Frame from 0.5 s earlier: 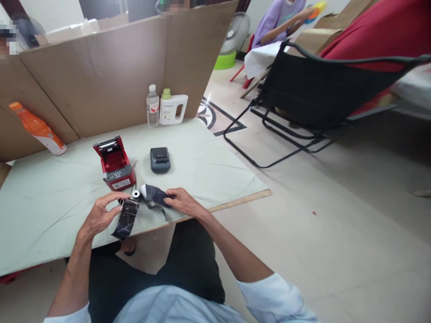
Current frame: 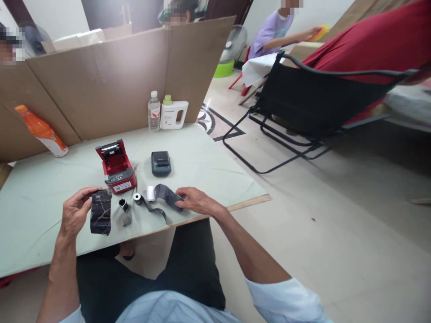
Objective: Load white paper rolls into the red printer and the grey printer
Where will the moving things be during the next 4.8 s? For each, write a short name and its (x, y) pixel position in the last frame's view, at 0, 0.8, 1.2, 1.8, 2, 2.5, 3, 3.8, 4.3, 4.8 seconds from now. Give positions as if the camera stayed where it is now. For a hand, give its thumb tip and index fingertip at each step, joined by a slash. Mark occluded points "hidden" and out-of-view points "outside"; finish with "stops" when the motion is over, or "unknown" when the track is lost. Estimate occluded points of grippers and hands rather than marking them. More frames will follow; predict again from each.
black roll with wide crinkled tail: (101, 206) (100, 209) (99, 209) (113, 196) (116, 185) (115, 173) (116, 174) (116, 178) (118, 180) hidden
white paper roll with black tail: (151, 193) (149, 190) (148, 197) (147, 199) (146, 200) stops
left hand: (97, 197)/(99, 190) (94, 200)/(96, 194) (93, 200)/(94, 194) (106, 192)/(106, 185) (107, 179)/(111, 170) (107, 171)/(113, 164) (109, 170)/(114, 166) (103, 170)/(108, 166) (108, 175)/(103, 160) (113, 190)/(111, 173)
right hand: (176, 201)/(176, 200) (150, 199)/(146, 190) (149, 202)/(146, 192) (127, 199)/(125, 190) (115, 193)/(116, 188) (120, 180)/(119, 176) (121, 179)/(118, 175) (123, 184)/(118, 179) (128, 188)/(120, 181) (130, 190)/(121, 182)

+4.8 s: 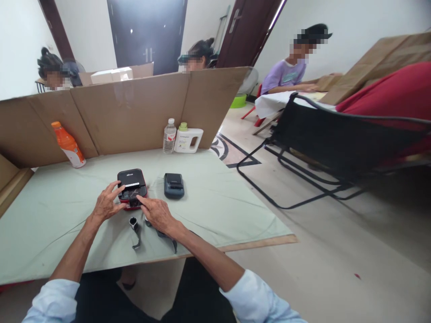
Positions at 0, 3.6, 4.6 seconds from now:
red printer: (132, 189) (81, 198) (81, 198)
small grey printer: (174, 186) (139, 187) (134, 193)
right hand: (143, 207)/(135, 197) (141, 192)/(142, 189) (143, 205)/(140, 195)

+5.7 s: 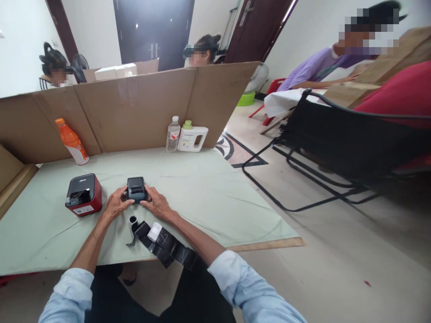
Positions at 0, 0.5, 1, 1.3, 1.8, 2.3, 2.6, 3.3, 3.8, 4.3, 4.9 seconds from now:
white paper roll with short dark tail: hidden hidden hidden hidden hidden hidden hidden hidden hidden (134, 182) (144, 178)
left hand: (133, 199)/(129, 186) (128, 187)/(128, 187) (129, 186)/(127, 187) (129, 186)/(126, 187) (129, 186)/(129, 178) (135, 186)/(135, 177) (132, 183)/(134, 176) (133, 170)/(132, 175) (131, 166)/(130, 176) (127, 183)/(128, 180) (144, 182)/(145, 180)
right hand: (141, 202)/(142, 185) (142, 202)/(141, 186) (142, 202)/(142, 185) (142, 202)/(142, 185) (141, 201)/(142, 184) (141, 201)/(142, 185) (141, 201)/(142, 185) (140, 192)/(140, 178) (137, 186)/(136, 179) (137, 180)/(135, 183) (146, 178)/(151, 183)

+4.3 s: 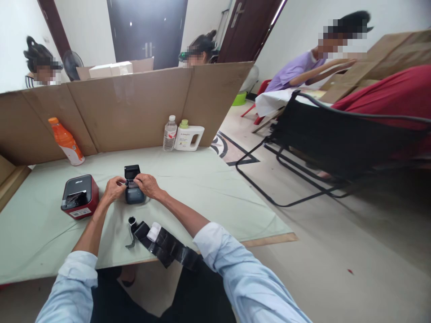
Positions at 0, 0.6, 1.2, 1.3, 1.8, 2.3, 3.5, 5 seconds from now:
hollow black roll with short tail: (133, 223) (133, 223) (133, 223) (133, 223) (128, 227) (123, 230) (132, 216) (136, 227)
white paper roll with black tail: (154, 231) (154, 231) (154, 231) (154, 231) (154, 231) (156, 230) (163, 226) (163, 226)
white paper roll with short dark tail: (131, 183) (142, 178) (173, 217) (167, 214) stops
left hand: (125, 184)/(126, 181) (143, 183)/(144, 180) (162, 216)/(173, 217) (160, 218)/(171, 214) (141, 229)/(146, 222) (124, 230)/(126, 218) (129, 214)/(129, 207) (139, 247)/(143, 218)
right hand: (135, 180)/(133, 183) (145, 178)/(149, 184) (184, 224)/(181, 224) (184, 224)/(182, 223) (175, 241)/(175, 232) (163, 242)/(160, 228) (138, 230)/(135, 216) (139, 227)/(141, 233)

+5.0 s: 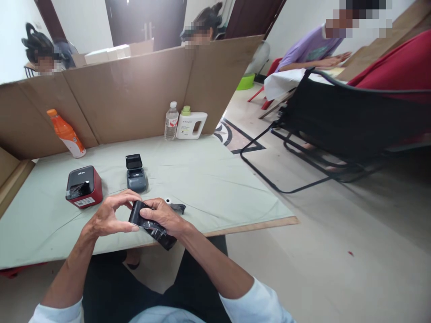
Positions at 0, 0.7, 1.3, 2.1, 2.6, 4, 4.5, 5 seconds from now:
hollow black roll with short tail: (137, 213) (138, 195) (133, 201) (134, 202) (134, 176) hidden hidden hidden
left hand: (140, 231)/(144, 204) (136, 198)/(137, 191) (135, 199)/(129, 199) (135, 205)/(127, 200) (131, 174)/(133, 170) (133, 180)/(135, 172) (135, 193)/(134, 175) (134, 192)/(134, 174)
right hand: (139, 212)/(142, 219) (138, 197)/(137, 202) (144, 202)/(136, 203) (142, 205)/(139, 204) (137, 186)/(133, 184) (140, 190)/(136, 186) (141, 188)/(136, 185) (146, 186)/(141, 178)

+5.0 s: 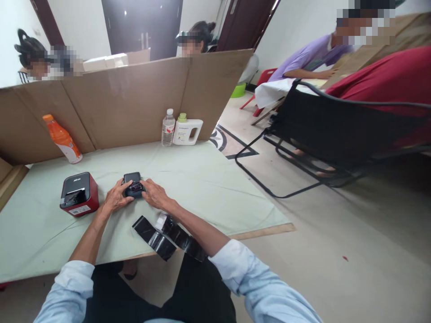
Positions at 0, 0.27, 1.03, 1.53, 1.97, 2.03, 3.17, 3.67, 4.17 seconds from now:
red printer: (79, 195) (79, 195) (79, 195) (79, 195) (79, 195) (79, 195) (78, 199) (107, 188) (130, 189)
small grey printer: (133, 186) (134, 186) (133, 185) (144, 177) (170, 176) (171, 176) (169, 180) stops
left hand: (132, 199)/(131, 181) (132, 200)/(130, 179) (132, 198)/(131, 180) (142, 191)/(141, 172) (167, 190)/(166, 170) (167, 190)/(167, 170) (80, 214)/(72, 194) (110, 205)/(97, 182) (132, 203)/(121, 182)
right hand: (144, 193)/(139, 185) (142, 195)/(140, 189) (142, 195)/(137, 181) (151, 187)/(148, 181) (177, 184)/(172, 179) (177, 185)/(172, 178) (82, 217)/(83, 197) (112, 209)/(111, 190) (141, 204)/(135, 190)

